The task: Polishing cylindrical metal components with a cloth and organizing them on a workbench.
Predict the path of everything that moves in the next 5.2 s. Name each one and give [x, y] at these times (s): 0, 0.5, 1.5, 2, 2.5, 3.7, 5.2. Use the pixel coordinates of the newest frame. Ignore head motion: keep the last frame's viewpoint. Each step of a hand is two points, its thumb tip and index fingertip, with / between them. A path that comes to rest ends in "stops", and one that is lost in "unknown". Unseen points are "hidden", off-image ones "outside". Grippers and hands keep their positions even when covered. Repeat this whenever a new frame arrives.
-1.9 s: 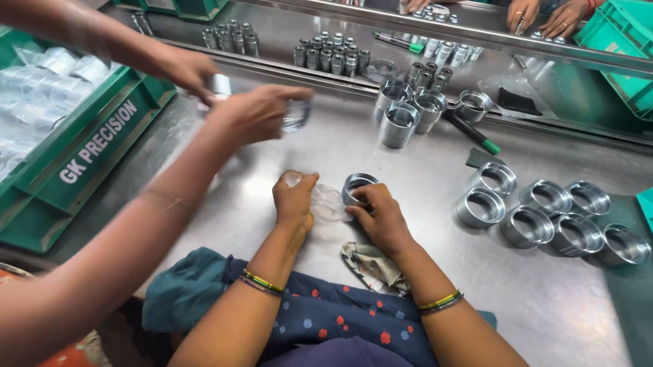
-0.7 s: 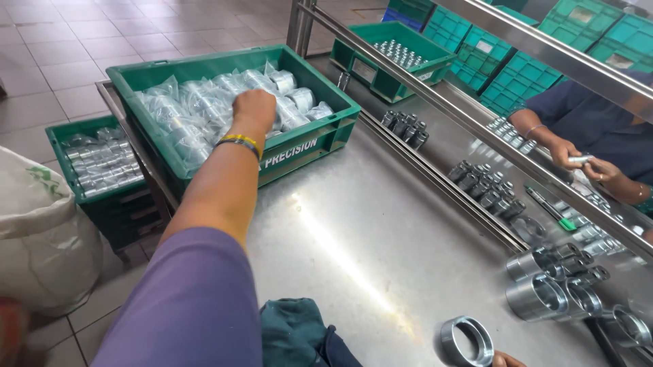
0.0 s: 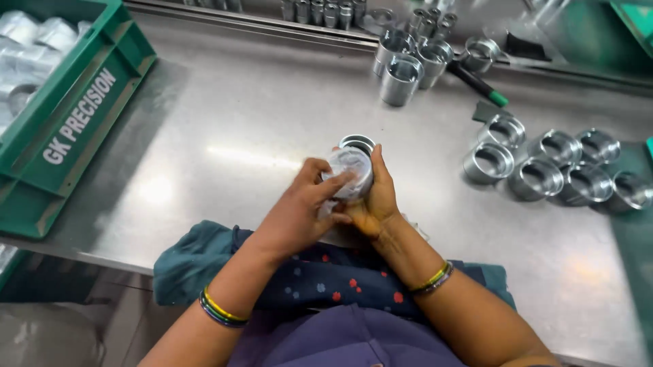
shiny steel ring: [349, 171] [348, 184] [293, 153] [282, 157] hidden [283, 157] [283, 157]
shiny steel ring: hidden hidden hidden [24, 69] [335, 153] [323, 188] [337, 171]
clear plastic bag: [345, 178] [309, 229] [76, 112] hidden hidden hidden hidden
clear plastic bag: hidden hidden hidden [42, 87] [274, 182] [313, 201] hidden
left hand: [345, 219]/[351, 175] [337, 185]/[348, 172] [95, 102]/[70, 105] [56, 73]/[11, 63] [263, 144]/[271, 133] [300, 185]/[312, 171] [13, 88]/[18, 85]
right hand: [380, 143]/[333, 149] [365, 152]/[326, 166] [271, 170]/[268, 142] [265, 171]/[262, 146] [361, 135]/[327, 140] [363, 150]/[304, 168] [332, 188]/[337, 165]

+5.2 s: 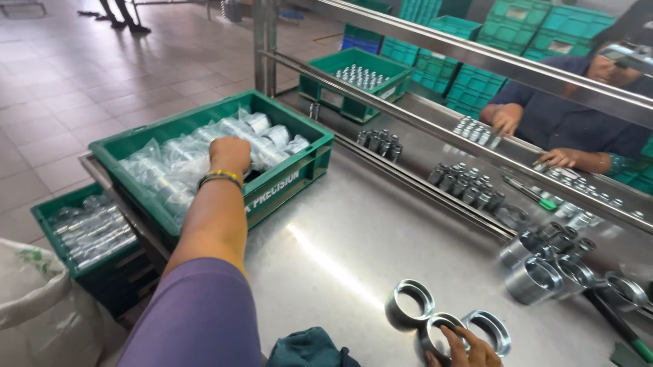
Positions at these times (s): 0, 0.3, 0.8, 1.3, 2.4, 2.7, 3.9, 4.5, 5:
shiny steel ring: hidden [241, 143] [427, 326] outside outside outside [385, 326] stops
clear plastic bag: hidden [243, 145] [418, 329] outside [401, 349] [307, 194] [233, 176] hidden hidden
left hand: [241, 155]/[242, 153] [241, 151]/[235, 139] [416, 337]/[412, 312] outside [404, 291]/[407, 306] [296, 169]/[291, 153] [220, 159]/[207, 141] unknown
right hand: [433, 350]/[448, 330] [419, 354]/[440, 322] [471, 349]/[426, 307] [493, 361]/[429, 334] [429, 348]/[411, 342] [424, 345]/[402, 339] [372, 352]/[366, 342] [383, 346]/[379, 325] [378, 350]/[375, 334]

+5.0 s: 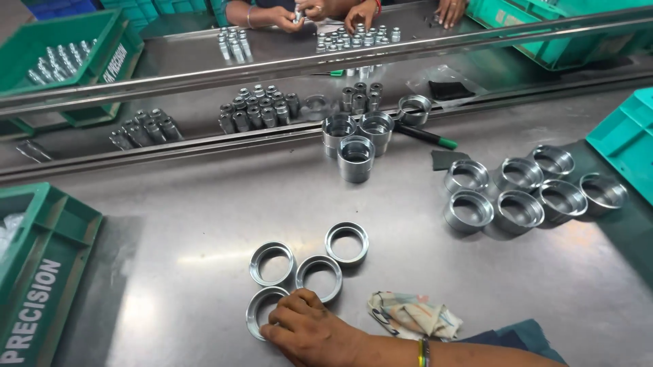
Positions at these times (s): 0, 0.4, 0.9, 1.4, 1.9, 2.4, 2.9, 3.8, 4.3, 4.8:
shiny steel ring: [347, 245] [347, 245] [347, 245] [347, 245] [347, 245] [347, 245] [347, 245] [347, 245] [333, 251] [296, 207]
shiny steel ring: [272, 265] [272, 265] [272, 265] [272, 265] [272, 265] [272, 265] [272, 265] [272, 265] [282, 282] [244, 232]
shiny steel ring: [318, 278] [318, 278] [318, 278] [318, 278] [318, 278] [318, 278] [318, 278] [318, 278] [336, 295] [282, 242]
shiny steel ring: [269, 312] [273, 328] [276, 342] [276, 342] [276, 342] [276, 342] [276, 342] [276, 342] [279, 340] [248, 280]
shiny steel ring: hidden [205, 276] [312, 299] [306, 298] [303, 289] [349, 292] [396, 243] [391, 262] [364, 253] [387, 244]
clear plastic bag: hidden [209, 284] [323, 313] [330, 317] [339, 302] [372, 300] [95, 283] hidden hidden hidden
right hand: [281, 341]/[266, 334] [291, 313]/[283, 292] [331, 358]/[336, 332] [361, 330]/[359, 320] [365, 296]/[358, 288] [397, 263]/[349, 286] [407, 248]/[390, 228] [377, 301]/[394, 230] [380, 291]/[382, 227] [406, 235]/[402, 250]

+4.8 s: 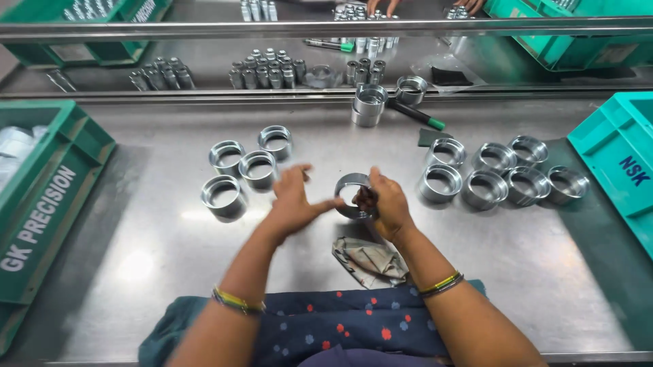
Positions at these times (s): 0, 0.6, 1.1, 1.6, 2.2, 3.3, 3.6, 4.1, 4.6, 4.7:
shiny steel ring: [274, 142] [274, 142] [274, 142] [274, 142] [267, 139] [336, 195] [335, 195] [328, 195] [323, 194] [320, 195]
shiny steel ring: [355, 196] [340, 196] [338, 193] [338, 193] [325, 117] stops
left hand: [341, 207]/[312, 169] [338, 221]/[340, 195] [336, 218]/[333, 189] [345, 218]/[340, 200] [328, 204]/[307, 172] [339, 228]/[339, 192] [337, 229]/[338, 191] [335, 226]/[333, 190] [338, 218]/[332, 189] [322, 203]/[322, 194]
right hand: [366, 180]/[361, 193] [362, 170]/[326, 191] [345, 189]/[333, 178] [337, 192]/[334, 177] [294, 154]/[276, 140] [357, 187]/[338, 194] [350, 185]/[333, 184] [337, 189]/[330, 184] [335, 195]/[329, 179] [344, 188]/[332, 190]

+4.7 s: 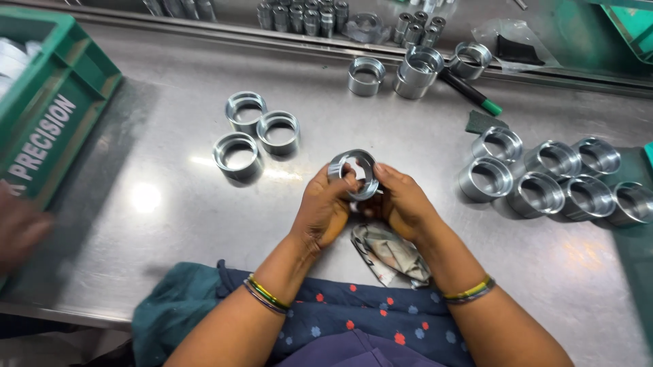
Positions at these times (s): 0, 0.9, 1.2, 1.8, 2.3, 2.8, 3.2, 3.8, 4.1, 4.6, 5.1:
shiny steel ring: [354, 174] [346, 178] [359, 197] [531, 244] [543, 243] stops
shiny steel ring: [278, 133] [278, 133] [278, 133] [294, 150] [359, 173] [366, 179] [370, 188] [381, 182] [379, 186] [380, 188] [391, 200]
left hand: [352, 181]/[352, 170] [323, 157]/[352, 161] [319, 157]/[374, 166] [313, 165]/[297, 138] [360, 187]/[364, 180] [366, 203]/[372, 190] [359, 193]/[375, 187] [368, 196]/[381, 186] [367, 196]/[381, 185] [378, 206]/[389, 192] [410, 235]/[366, 153]
right hand: [379, 167]/[363, 166] [365, 210]/[361, 170] [358, 215]/[345, 194] [520, 265]/[526, 252] [393, 211]/[388, 190] [375, 203]/[367, 175] [367, 220]/[379, 163] [376, 206]/[385, 161] [371, 218]/[388, 160] [393, 190]/[384, 159] [402, 175]/[368, 182]

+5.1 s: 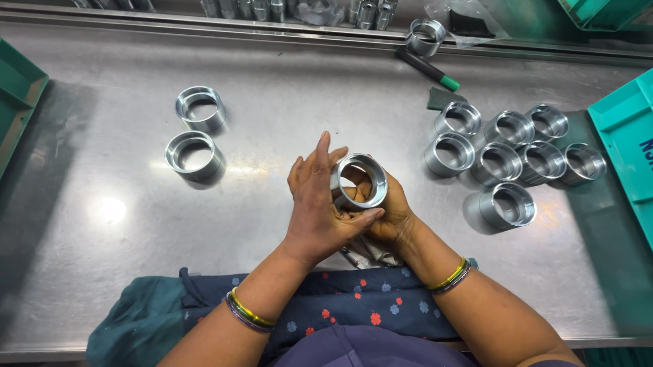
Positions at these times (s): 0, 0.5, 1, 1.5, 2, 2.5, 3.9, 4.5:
shiny steel ring: [358, 182] [356, 182] [347, 173] [349, 165] [355, 171] [313, 172] [306, 173] [309, 178]
stained polishing cloth: [367, 254] [367, 254] [367, 254] [367, 254] [367, 254] [367, 254] [298, 170] [333, 230]
left hand: [382, 216]/[327, 136] [376, 211]/[324, 133] [349, 198]/[311, 128] [348, 201]/[328, 129] [355, 208]/[345, 146] [303, 153]/[318, 155] [272, 152]/[305, 151] [293, 156]/[313, 155]
right hand: [368, 157]/[335, 167] [361, 162]/[334, 170] [376, 151]/[333, 158] [385, 148]/[343, 143] [386, 148]/[345, 139] [344, 155]/[342, 162] [325, 166]/[322, 161] [326, 181]/[329, 181]

